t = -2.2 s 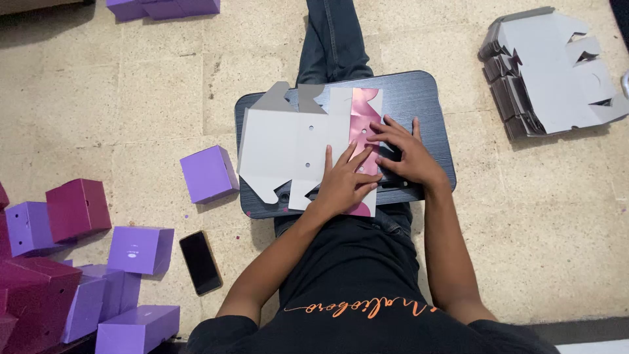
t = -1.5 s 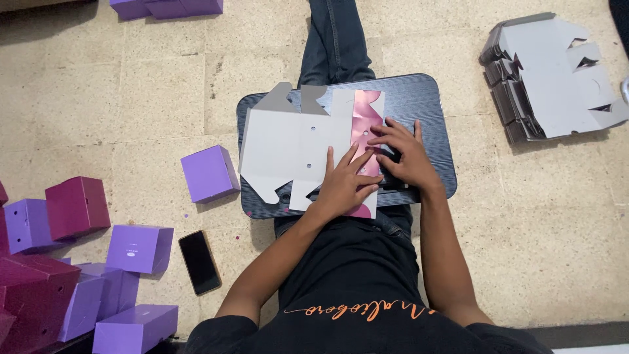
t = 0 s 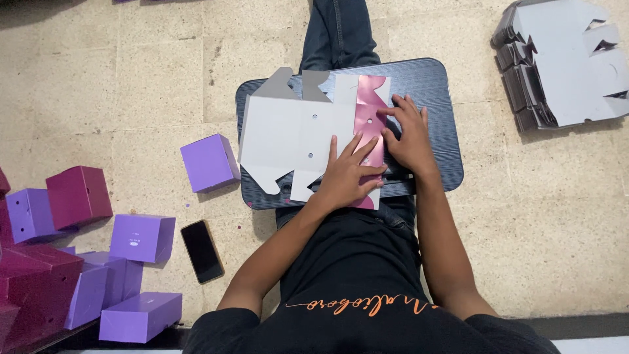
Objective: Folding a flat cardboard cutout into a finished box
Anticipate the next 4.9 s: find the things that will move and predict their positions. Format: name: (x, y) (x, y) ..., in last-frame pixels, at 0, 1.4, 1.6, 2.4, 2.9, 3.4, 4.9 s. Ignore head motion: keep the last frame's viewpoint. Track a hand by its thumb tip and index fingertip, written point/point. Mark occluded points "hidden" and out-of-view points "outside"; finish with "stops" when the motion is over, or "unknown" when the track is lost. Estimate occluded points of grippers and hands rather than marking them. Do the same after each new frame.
magenta and grey cardboard box cutout: (316, 138) (316, 138) (316, 138) (313, 137) (314, 136) (315, 135) (317, 122)
left hand: (382, 184)/(385, 170) (382, 183)/(385, 171) (382, 183)/(385, 171) (375, 187)/(379, 175) (368, 193)/(378, 166) (366, 194)/(376, 166) (376, 169)/(380, 144)
right hand: (382, 133)/(378, 114) (383, 124)/(379, 114) stops

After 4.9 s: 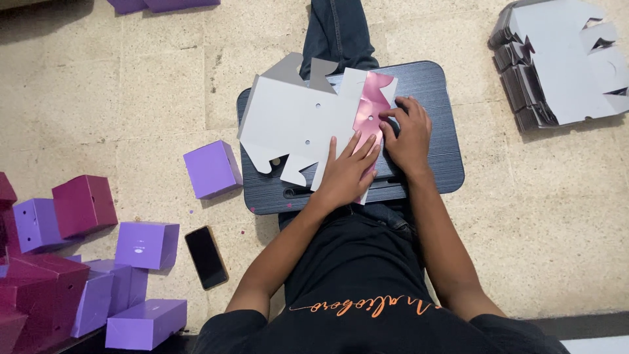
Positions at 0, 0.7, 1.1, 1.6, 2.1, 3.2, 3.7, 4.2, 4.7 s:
magenta and grey cardboard box cutout: (316, 127) (312, 126) (310, 127) (312, 128) (324, 129) stops
left hand: (376, 172)/(379, 147) (352, 187)/(366, 164) (359, 183)/(365, 155) (351, 178)/(356, 135) (322, 157)/(333, 124) (317, 156)/(318, 129) (349, 157)/(348, 130) (362, 169)/(349, 132) (354, 178)/(357, 151)
right hand: (381, 125)/(383, 117) (380, 125)/(383, 118) (374, 133)/(378, 116) (383, 119)/(391, 102) (375, 126)/(385, 104) (359, 140)/(366, 109) (360, 141)/(366, 111) (359, 144)/(366, 111) (367, 129)/(368, 111)

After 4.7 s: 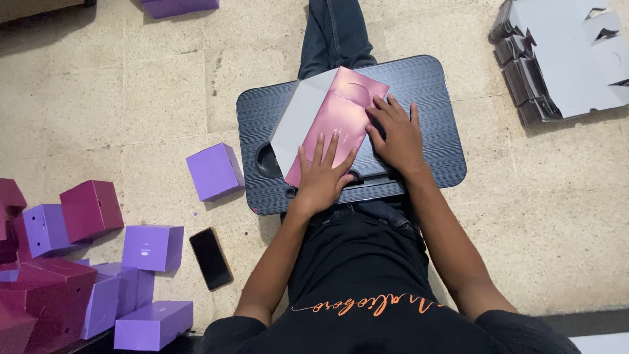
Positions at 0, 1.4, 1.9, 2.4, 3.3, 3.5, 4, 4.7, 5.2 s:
magenta and grey cardboard box cutout: (325, 132) (334, 124) (339, 116) (333, 132) (339, 117) stops
left hand: (354, 177)/(357, 150) (356, 172)/(364, 148) (365, 160)/(370, 137) (358, 177)/(365, 154) (363, 161)/(370, 139) (364, 160)/(370, 138) (417, 217)/(431, 178) (401, 344)/(457, 343) (418, 352)/(471, 349)

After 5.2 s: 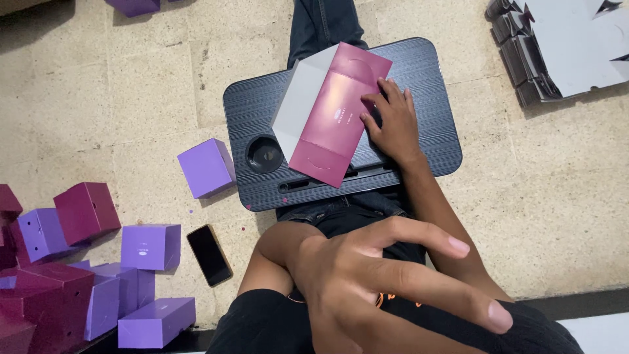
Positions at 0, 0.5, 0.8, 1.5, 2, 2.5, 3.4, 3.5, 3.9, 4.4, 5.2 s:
left hand: outside outside outside (419, 207)/(438, 168) (360, 146)/(361, 116) stops

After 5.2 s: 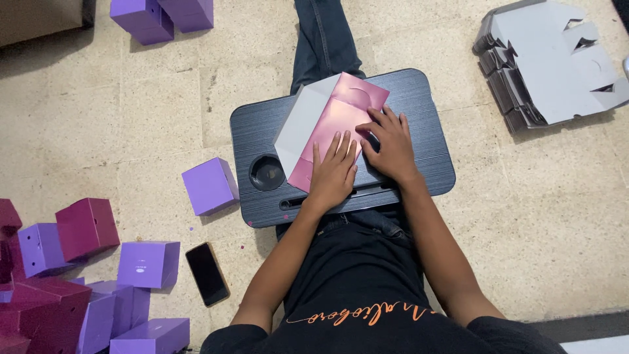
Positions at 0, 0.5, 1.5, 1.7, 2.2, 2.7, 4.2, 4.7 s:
magenta and grey cardboard box cutout: (328, 135) (329, 135) (331, 136) (339, 134) (366, 129) (323, 151) (293, 160) (305, 159)
left hand: (356, 167)/(356, 143) (356, 168)/(356, 144) (354, 161)/(312, 111) (351, 151)/(322, 109) (339, 147)/(346, 151) (282, 156)/(303, 150) (243, 157)/(255, 135) (313, 173)/(307, 143)
right hand: (362, 143)/(357, 130) (363, 145)/(356, 131) (377, 128)/(371, 120) (399, 118)/(392, 114) (441, 118)/(425, 106) (411, 117)/(410, 100) (328, 188)/(320, 169) (331, 203)/(329, 176)

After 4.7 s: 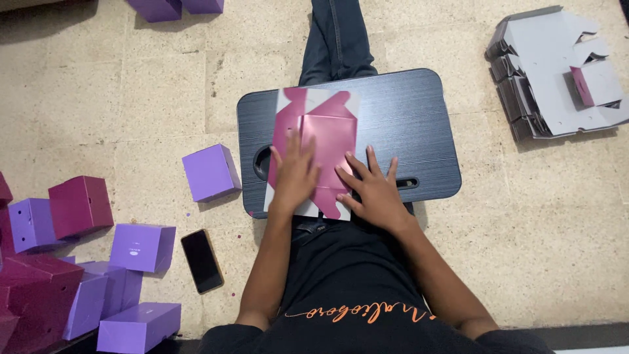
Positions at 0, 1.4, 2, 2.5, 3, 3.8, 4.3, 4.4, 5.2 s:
left hand: (321, 167)/(316, 136) (359, 181)/(336, 144) (361, 185)/(337, 145) (363, 184)/(337, 144) (361, 186)/(337, 144) (364, 186)/(338, 144) (362, 189)/(341, 146) (354, 183)/(337, 146) (335, 168)/(325, 136)
right hand: (337, 199)/(336, 171) (347, 150)/(352, 121) (361, 171)/(352, 149) (361, 146)/(357, 120) (362, 176)/(353, 153) (357, 146)/(351, 124) (360, 172)/(355, 148) (361, 181)/(355, 156) (364, 201)/(353, 180)

